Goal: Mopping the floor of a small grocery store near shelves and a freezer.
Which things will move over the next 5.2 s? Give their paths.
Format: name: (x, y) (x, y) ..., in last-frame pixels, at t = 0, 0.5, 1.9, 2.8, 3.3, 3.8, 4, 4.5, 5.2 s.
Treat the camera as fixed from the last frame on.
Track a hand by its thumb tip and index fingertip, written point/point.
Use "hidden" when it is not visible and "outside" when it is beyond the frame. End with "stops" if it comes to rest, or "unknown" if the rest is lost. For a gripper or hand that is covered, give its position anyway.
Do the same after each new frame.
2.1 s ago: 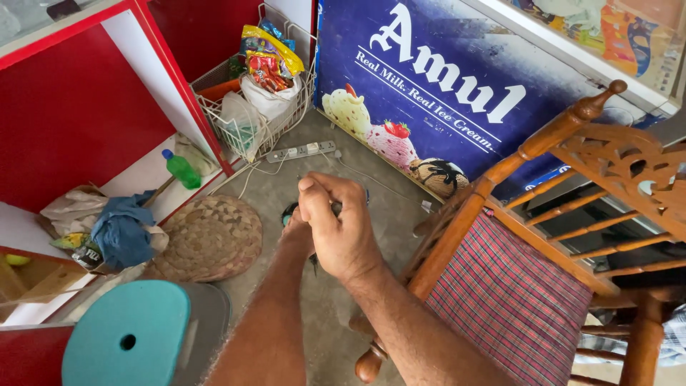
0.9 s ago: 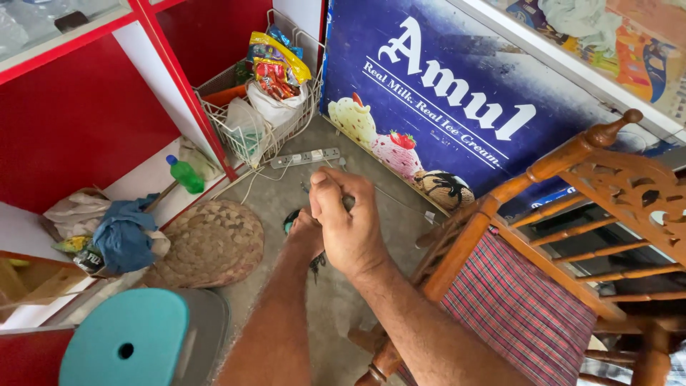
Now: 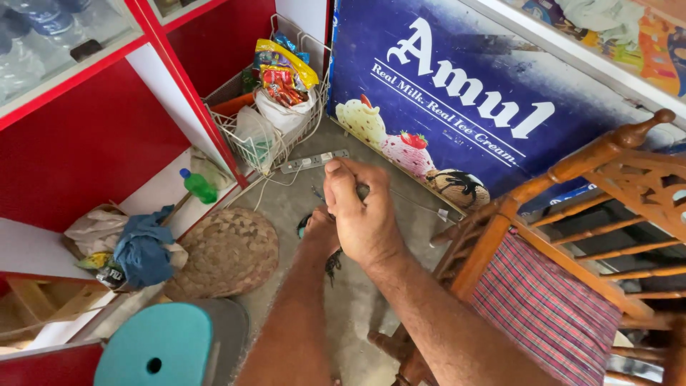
string mop with grey handle: (329, 216) (350, 212) (401, 183) (444, 190) (402, 169) (436, 196) (416, 193) (344, 207) (403, 205)
left hand: (357, 222)/(337, 219) (371, 216)/(349, 214) (416, 196)/(409, 188) (457, 195)/(450, 192) (450, 199)/(441, 198) (451, 205)/(440, 204) (423, 203)/(417, 200) (350, 220)/(341, 209) (415, 214)/(406, 210)
right hand: (328, 163)/(331, 199) (351, 140)/(351, 179) (439, 174)/(429, 191) (458, 167)/(456, 194) (420, 147)/(420, 173) (465, 160)/(466, 193) (466, 156)/(468, 191) (408, 185)/(414, 218) (490, 154)/(491, 188)

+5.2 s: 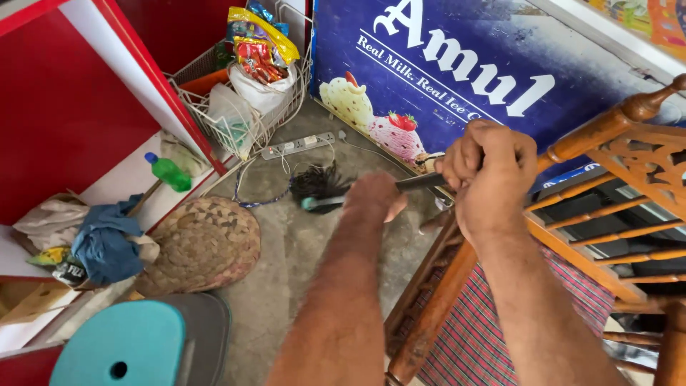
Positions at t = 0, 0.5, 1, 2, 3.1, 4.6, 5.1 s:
string mop with grey handle: (381, 190) (380, 202) (387, 209) (366, 205) (368, 217) (378, 248) (373, 244)
left hand: (396, 199)/(388, 195) (392, 204)/(373, 196) (403, 213)/(390, 210) (377, 203)/(362, 204) (384, 216)/(363, 208) (401, 249)/(386, 239) (387, 241)/(373, 234)
right hand: (473, 127)/(475, 167) (455, 127)/(452, 168) (406, 161)/(402, 200) (403, 133)/(398, 177) (414, 155)/(403, 198) (401, 255)/(402, 277) (435, 209)/(429, 255)

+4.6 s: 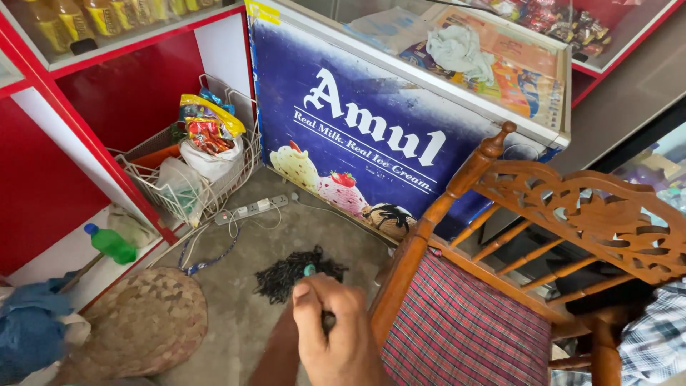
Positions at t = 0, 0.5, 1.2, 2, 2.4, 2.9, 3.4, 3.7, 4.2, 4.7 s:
string mop with grey handle: (311, 292) (308, 289) (314, 293) (311, 308) (297, 295) (283, 311) (282, 318) (282, 336) (296, 363) outside
left hand: (344, 296)/(333, 290) (331, 290)/(321, 286) (329, 281)/(321, 273) (274, 268)/(295, 294) (329, 288)/(306, 282) (321, 275)/(306, 271) (317, 301)/(300, 292) (310, 315)/(289, 309) (332, 328)/(304, 324) (307, 354)/(280, 350)
right hand: (298, 282)/(307, 304) (331, 248)/(332, 286) (252, 286)/(269, 313) (285, 269)/(295, 295) (304, 209)/(303, 248) (278, 233)/(275, 272) (279, 235)/(269, 270) (316, 230)/(311, 281) (310, 289)/(295, 322) (258, 348)/outside

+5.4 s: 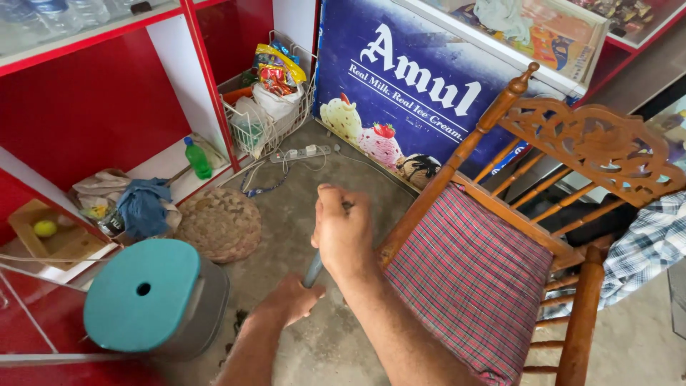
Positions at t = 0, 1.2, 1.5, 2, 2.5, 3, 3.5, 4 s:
string mop with grey handle: (304, 287) (272, 307) (277, 305) (271, 307) (224, 324) (170, 332) (179, 326) (169, 335)
left hand: (323, 290)/(310, 302) (309, 292)/(298, 261) (324, 288)/(311, 260) (312, 279)/(302, 257) (235, 273)/(239, 257) (207, 302)/(199, 294) (190, 304)/(205, 307) (181, 320)/(193, 331)
right hand: (325, 184)/(326, 218) (237, 240)/(241, 252) (257, 231)/(266, 256) (241, 234)/(253, 262) (132, 267)/(165, 289) (103, 318)/(108, 335) (171, 303)/(163, 293) (159, 307)/(152, 300)

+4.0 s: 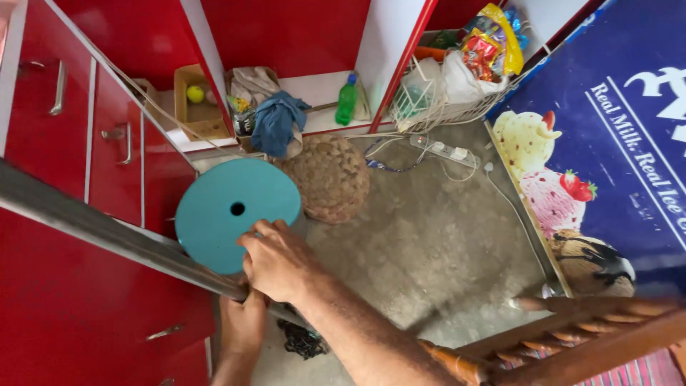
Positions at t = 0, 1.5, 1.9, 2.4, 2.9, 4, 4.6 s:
string mop with grey handle: (238, 292) (260, 260) (266, 245) (263, 232) (260, 223) (259, 231) (272, 232)
grey plastic stool with teal seat: (238, 214) (251, 219) (249, 218) (251, 218) (251, 217) (288, 220) (335, 231)
left hand: (256, 276)/(260, 294) (277, 244)/(279, 259) (285, 231)/(283, 250) (277, 218)/(279, 238) (275, 209)/(278, 224) (272, 218)/(273, 235) (284, 222)/(285, 239)
right hand: (246, 261)/(243, 246) (273, 270)/(259, 248) (268, 263)/(260, 244) (272, 247)/(267, 235) (290, 239)/(285, 232) (281, 240)/(278, 240) (325, 272)/(320, 231)

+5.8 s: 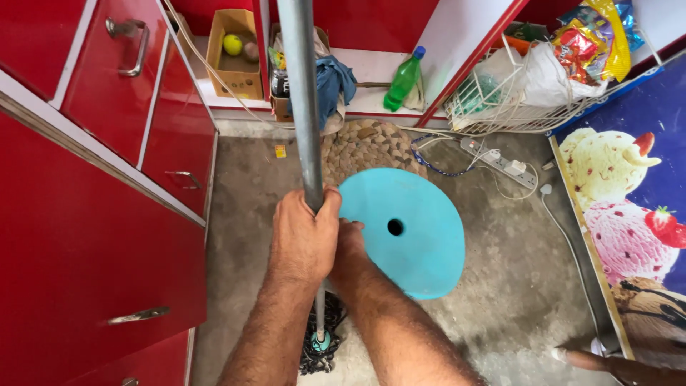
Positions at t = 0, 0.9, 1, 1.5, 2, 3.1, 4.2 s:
string mop with grey handle: (314, 204) (355, 223) (350, 223) (306, 227) (338, 228) (362, 127) (341, 180)
grey plastic stool with teal seat: (393, 233) (538, 317) stops
left hand: (333, 188)/(328, 215) (373, 215)/(362, 242) (365, 214)/(356, 242) (327, 217)/(329, 251) (377, 214)/(364, 205) (368, 152)/(348, 138) (339, 161)/(330, 148)
right hand: (341, 276)/(351, 249) (365, 271)/(370, 257) (349, 254)/(353, 245) (324, 165)/(313, 170) (378, 115)/(292, 169) unknown

